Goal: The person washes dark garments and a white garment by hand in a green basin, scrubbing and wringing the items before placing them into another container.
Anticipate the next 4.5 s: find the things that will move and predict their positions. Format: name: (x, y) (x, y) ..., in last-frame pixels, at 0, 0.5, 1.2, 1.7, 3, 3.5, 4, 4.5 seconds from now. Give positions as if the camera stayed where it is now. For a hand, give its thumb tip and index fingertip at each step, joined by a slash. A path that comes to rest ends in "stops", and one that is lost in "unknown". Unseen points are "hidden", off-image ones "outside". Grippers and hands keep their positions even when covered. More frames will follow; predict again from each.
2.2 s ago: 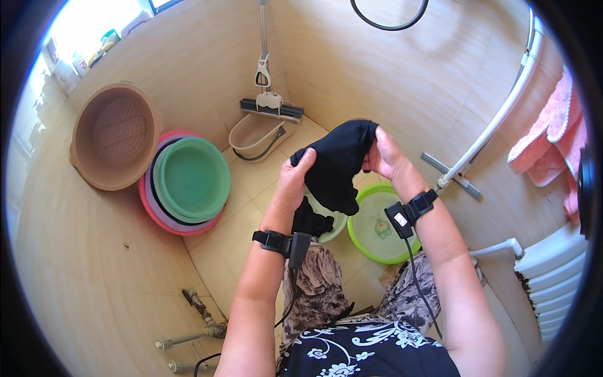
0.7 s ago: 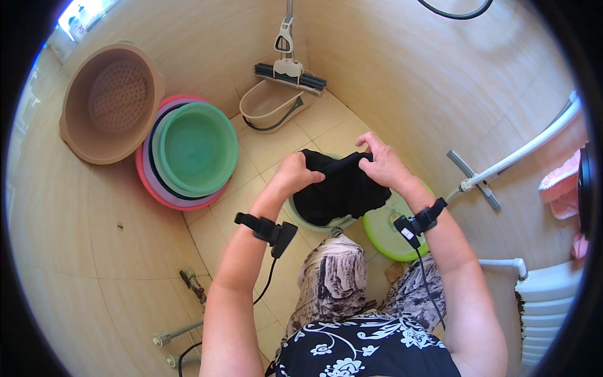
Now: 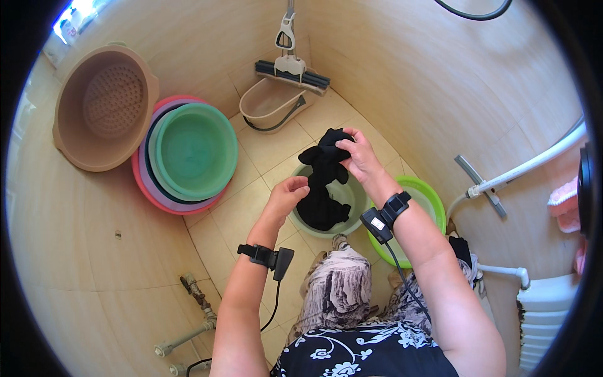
black garment: (327, 156) (329, 195) stops
black garment: (460, 250) (460, 250) (460, 250) (460, 250) (433, 195) (416, 210) (410, 205) (400, 218)
left hand: (308, 187)/(308, 179) (326, 191)/(326, 185) (482, 226)/(482, 219) (452, 242)/(452, 236) (435, 197)/(447, 183) (423, 188)/(432, 177) (404, 203)/(403, 191) (385, 241)/(390, 218)
right hand: (339, 141)/(344, 127) (372, 187)/(371, 177) (475, 223)/(470, 218) (457, 253)/(457, 252) (463, 196)/(466, 164) (436, 205)/(440, 185) (434, 214)/(433, 203) (417, 234)/(411, 220)

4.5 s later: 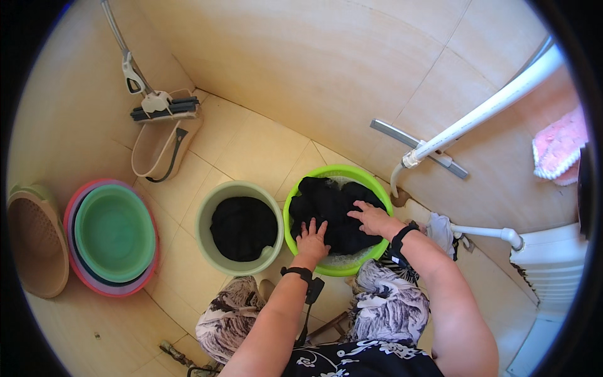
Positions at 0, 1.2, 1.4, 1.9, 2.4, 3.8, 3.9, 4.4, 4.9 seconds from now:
black garment: (336, 213) (338, 223) (347, 217) (348, 211) (334, 232) (346, 232) (332, 236) stops
left hand: (327, 246)/(324, 219) (328, 231)/(327, 220) (331, 219)/(327, 209) (329, 201)/(327, 196) (330, 233)/(308, 216) (320, 211)/(315, 211) (316, 221)/(304, 216) (316, 213)/(328, 214) (318, 209)/(328, 208)
right hand: (362, 225)/(349, 212) (360, 221)/(355, 215) (368, 209)/(364, 197) (375, 196)/(377, 172) (342, 229)/(351, 204) (357, 202)/(367, 198) (341, 218)/(354, 202) (338, 217)/(341, 199) (324, 216)/(328, 209)

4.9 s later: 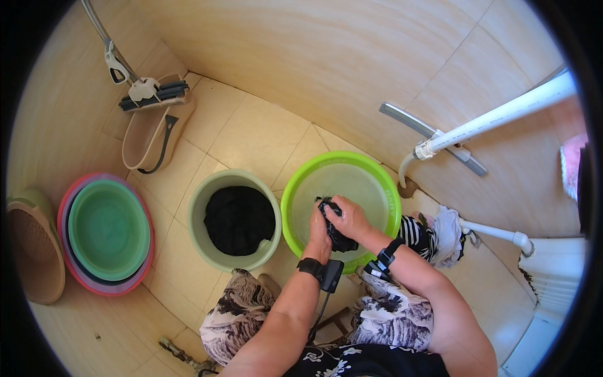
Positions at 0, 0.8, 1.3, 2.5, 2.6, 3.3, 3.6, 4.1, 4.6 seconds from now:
black garment: (336, 226) (342, 222) (329, 221) (342, 229) (342, 228) (349, 200) (342, 199) (339, 207) (338, 208)
left hand: (321, 198)/(331, 198) (317, 203)/(320, 202) (310, 197)/(327, 199) (328, 219)/(316, 210) (326, 222)/(315, 213) (335, 210)/(329, 188) (330, 227)/(333, 199) (329, 231)/(331, 216) (330, 211)/(326, 193)
right hand: (327, 208)/(331, 199) (343, 204)/(349, 189) (317, 211)/(322, 204) (353, 210)/(357, 193) (358, 209)/(360, 190) (382, 198)/(376, 185) (359, 214)/(343, 200) (356, 220)/(351, 214) (366, 206)/(356, 199)

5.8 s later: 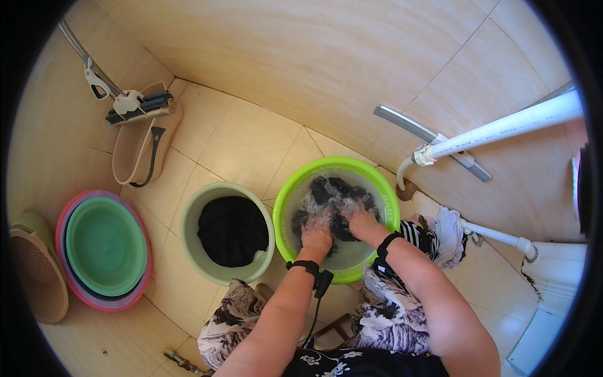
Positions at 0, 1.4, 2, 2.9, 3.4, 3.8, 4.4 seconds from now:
black garment: (334, 206) (338, 207) (338, 217) (333, 211) (334, 215) (351, 227) (331, 205)
left hand: (327, 228)/(327, 205) (330, 228)/(327, 205) (330, 218)/(321, 194) (327, 232)/(332, 207) (326, 221)/(320, 199) (347, 219)/(339, 189) (328, 230)/(329, 205)
right hand: (352, 219)/(341, 205) (349, 226)/(338, 206) (342, 218)/(342, 202) (349, 223)/(343, 207) (346, 215)/(347, 202) (354, 220)/(352, 188) (347, 221)/(339, 202)

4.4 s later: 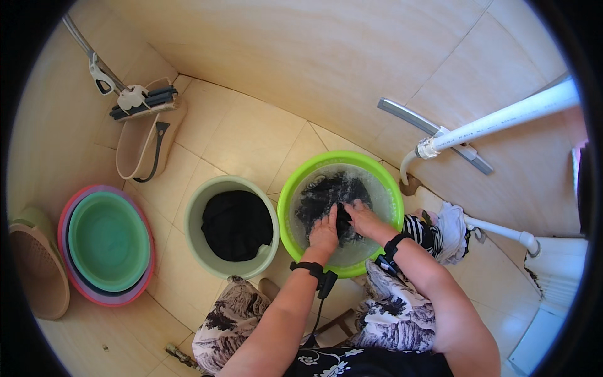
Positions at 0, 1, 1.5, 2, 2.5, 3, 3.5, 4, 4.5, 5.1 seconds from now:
black garment: (334, 203) (353, 240) (333, 251) (345, 225) (383, 187) (381, 170) (394, 156) (388, 163) (376, 170) (376, 156)
left hand: (332, 227)/(333, 202) (342, 213)/(329, 173) (357, 245)/(320, 164) (366, 232)/(359, 156) (379, 236)/(331, 139) (363, 209)/(356, 181) (355, 202)/(346, 165) (288, 151)/(342, 148) (340, 148)/(338, 157) (383, 182)/(368, 189)
right hand: (351, 219)/(343, 200) (367, 214)/(359, 177) (410, 246)/(368, 178) (335, 253)/(352, 165) (384, 170)/(390, 134) (373, 165)/(371, 139) (356, 182)/(356, 164) (352, 180)/(359, 165) (358, 148)/(356, 146) (347, 150)/(337, 154)

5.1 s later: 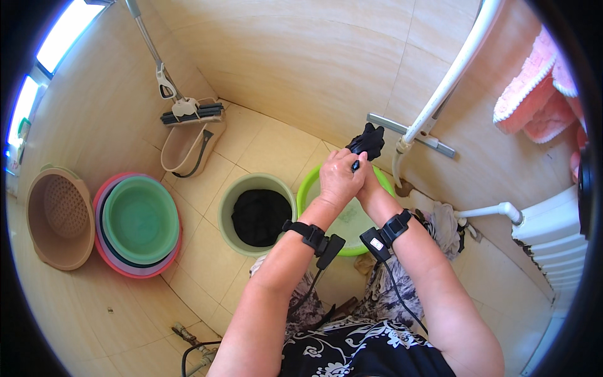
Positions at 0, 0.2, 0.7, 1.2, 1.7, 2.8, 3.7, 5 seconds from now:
black garment: (364, 148) (361, 149) (343, 164) (333, 164) (345, 178) (346, 188) (344, 190) (349, 216)
left hand: (364, 153)/(356, 161) (366, 158)/(357, 164) (322, 144)/(338, 154) (336, 152)/(350, 160) (348, 174)/(363, 188) (348, 176)/(360, 192) (351, 179)/(348, 186) (362, 210)/(351, 204)
right hand: (347, 152)/(340, 154) (349, 154)/(341, 157) (348, 138)/(329, 150) (362, 138)/(334, 151) (365, 133)/(350, 132) (356, 151)/(349, 131) (347, 163)/(345, 141) (341, 185)/(345, 182)

